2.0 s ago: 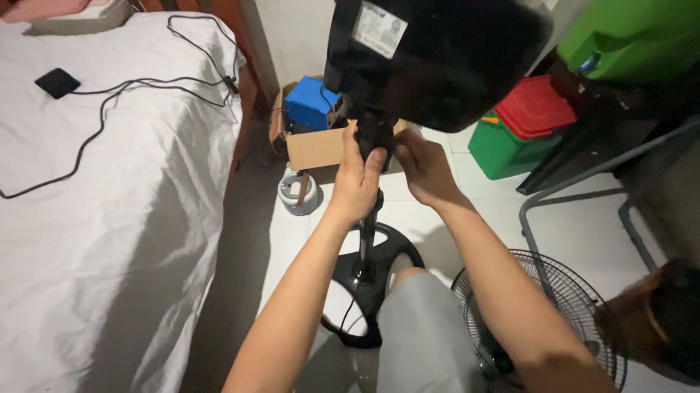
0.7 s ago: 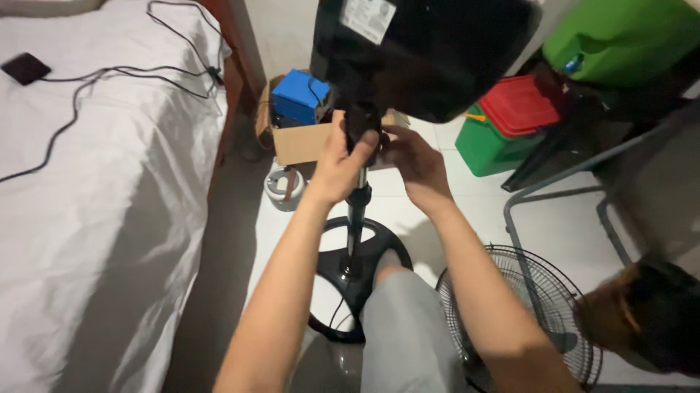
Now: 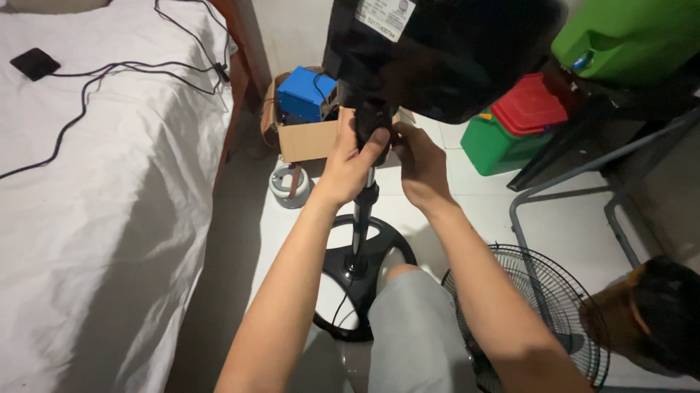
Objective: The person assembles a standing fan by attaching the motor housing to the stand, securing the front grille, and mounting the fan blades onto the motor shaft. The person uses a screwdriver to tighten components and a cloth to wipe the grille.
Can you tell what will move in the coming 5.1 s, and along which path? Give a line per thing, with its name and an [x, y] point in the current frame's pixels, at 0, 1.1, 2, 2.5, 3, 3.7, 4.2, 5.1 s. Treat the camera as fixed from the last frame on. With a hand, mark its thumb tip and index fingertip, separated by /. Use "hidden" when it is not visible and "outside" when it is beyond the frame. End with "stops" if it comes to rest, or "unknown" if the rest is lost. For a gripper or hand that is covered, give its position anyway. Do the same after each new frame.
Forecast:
black fan stand with motor housing: [373, 131] [376, 129] [379, 128] [386, 214] stops
rear wire grille with open hub: [525, 324] [525, 324] [525, 324] [525, 324] [525, 324] [524, 341] [510, 333] [547, 276]
front wire grille with rim clips: [523, 332] [523, 332] [523, 332] [523, 332] [523, 332] [533, 343] [517, 336] [558, 282]
gray three-blade fan propeller: [524, 329] [524, 329] [524, 329] [524, 329] [524, 329] [529, 337] [515, 332] [552, 276]
left hand: [385, 132]/[374, 102] [385, 133]/[375, 116] [387, 138]/[373, 114] [438, 206]/[441, 195] [520, 276]/[522, 266] [451, 332]/[454, 320] [437, 327]/[438, 322] [457, 304]/[449, 289]
right hand: [400, 146]/[397, 126] [397, 142]/[392, 133] [394, 142]/[398, 141] [445, 169]/[441, 158] [554, 278]/[547, 270] [510, 347]/[506, 342] [514, 344]/[511, 337] [612, 335]/[607, 326]

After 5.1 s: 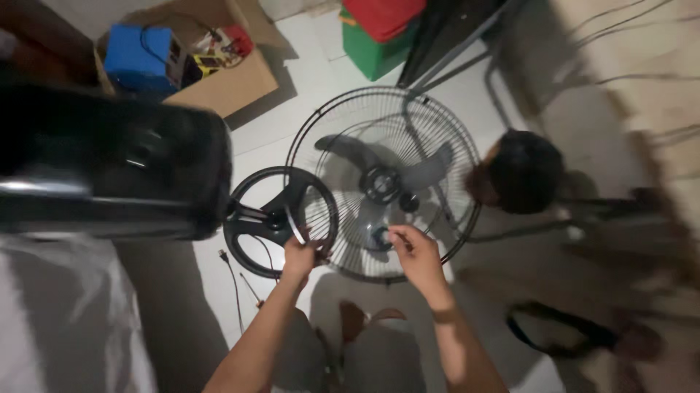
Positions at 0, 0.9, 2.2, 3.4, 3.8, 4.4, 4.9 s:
rear wire grille with open hub: [382, 182] [555, 222] [643, 205] outside [637, 193] outside outside
front wire grille with rim clips: [383, 189] outside hidden hidden hidden hidden hidden
gray three-blade fan propeller: [382, 183] outside hidden hidden hidden hidden hidden
black plastic ring nut: [382, 236] outside outside hidden hidden hidden hidden
left hand: [318, 242]/[313, 231] [433, 294]/[427, 266] [683, 374]/outside [620, 242]/[609, 226] [479, 356]/[457, 303] outside outside
right hand: [391, 236]/[391, 229] outside outside outside outside outside outside

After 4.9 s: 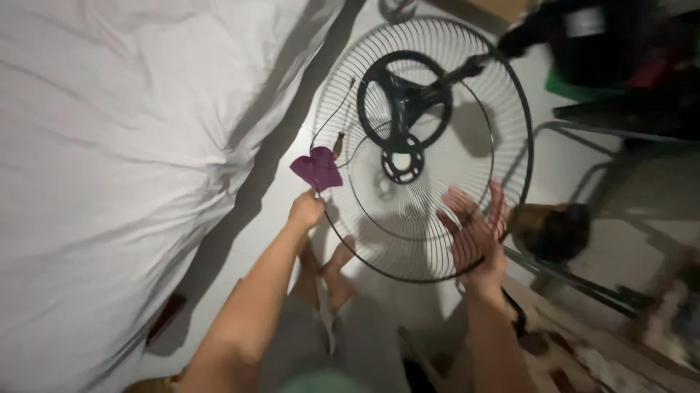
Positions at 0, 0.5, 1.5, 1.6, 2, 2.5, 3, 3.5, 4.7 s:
rear wire grille with open hub: [402, 159] [411, 170] [468, 254] [509, 260] [543, 287] [533, 262] [529, 307] [557, 316] outside
purple cloth: [317, 169] [319, 192] [417, 206] [493, 274] [509, 262] [420, 157] [575, 189] [533, 248] outside
left hand: [320, 201]/[318, 197] [330, 213]/[305, 198] [445, 188]/[436, 175] [517, 261]/[516, 230] [542, 276]/[551, 253] [456, 159]/[462, 121] [624, 217]/[689, 183] [600, 280]/[624, 248] outside
right hand: [485, 225]/[494, 185] [455, 220]/[473, 193] outside/[609, 339] outside/[642, 361] outside outside outside outside outside

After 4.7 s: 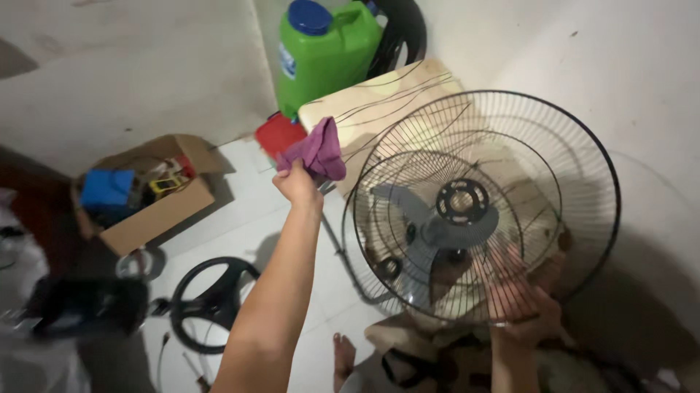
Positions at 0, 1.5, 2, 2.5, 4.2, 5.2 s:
rear wire grille with open hub: [463, 202] outside outside outside [21, 311] [103, 249]
purple cloth: [315, 152] [259, 170] stops
left hand: [298, 159]/[286, 167] outside outside outside [9, 320]/outside outside
right hand: [539, 290]/[525, 252] outside [103, 248]/[108, 265] [83, 220]/[95, 239] [103, 265]/[77, 248] [183, 333]/[200, 303]

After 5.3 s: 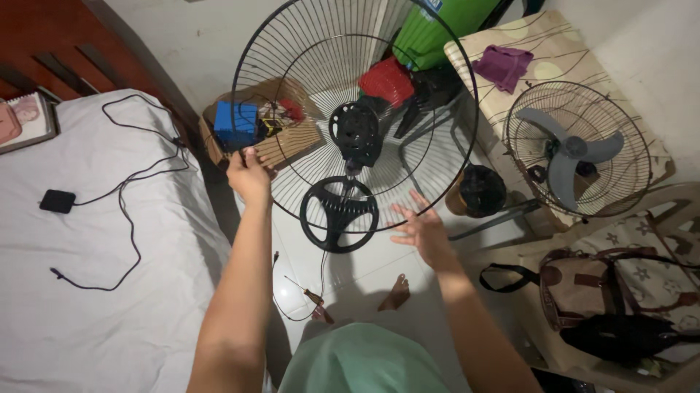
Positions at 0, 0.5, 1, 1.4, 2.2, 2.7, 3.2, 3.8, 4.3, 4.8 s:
rear wire grille with open hub: [353, 124] [367, 172] [375, 161] [373, 159] [373, 158] [373, 153] [368, 152] [365, 158] stops
left hand: [251, 149]/[256, 150] [268, 141]/[270, 141] [278, 159]/[275, 144] [282, 159]/[270, 139] [289, 164]/[268, 139] [290, 164]/[268, 136] [293, 168]/[267, 140] [297, 175]/[264, 145] stops
right hand: [411, 215]/[417, 192] [461, 181]/[457, 171] [458, 208]/[455, 196] [450, 217]/[452, 203] [445, 212]/[446, 199] [447, 203]/[447, 189] [446, 199]/[445, 186] [443, 195]/[443, 187] stops

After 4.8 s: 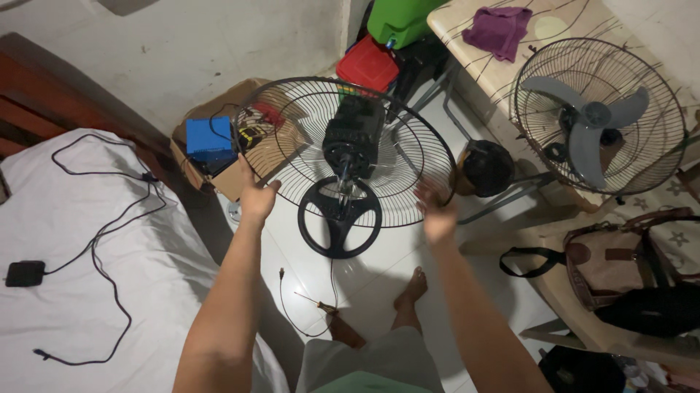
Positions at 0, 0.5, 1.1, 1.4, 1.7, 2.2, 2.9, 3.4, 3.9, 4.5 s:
rear wire grille with open hub: [346, 157] [346, 158] [343, 154] [339, 151] [327, 150] [327, 150] [327, 150] [327, 150] [323, 135] [327, 123]
black plastic ring nut: [556, 152] [556, 152] [556, 152] [556, 152] [556, 152] [556, 152] [562, 154] [324, 182] [299, 168] [311, 152]
left hand: [279, 182]/[237, 154] [278, 181]/[238, 153] [285, 181]/[249, 153] [321, 177]/[303, 145] [404, 186]/[410, 175] [562, 203]/[562, 189] [567, 172]/[567, 143] [343, 180]/[324, 189] [315, 165]/[282, 154] [326, 149]/[296, 138]
right hand: [428, 190]/[426, 181] [422, 195]/[424, 185] [419, 192]/[425, 182] [423, 196]/[438, 181] [460, 199]/[475, 184] [569, 204]/[572, 193] [587, 188]/[582, 180] [413, 190]/[429, 153] [384, 198]/[404, 182] [386, 188]/[401, 175]

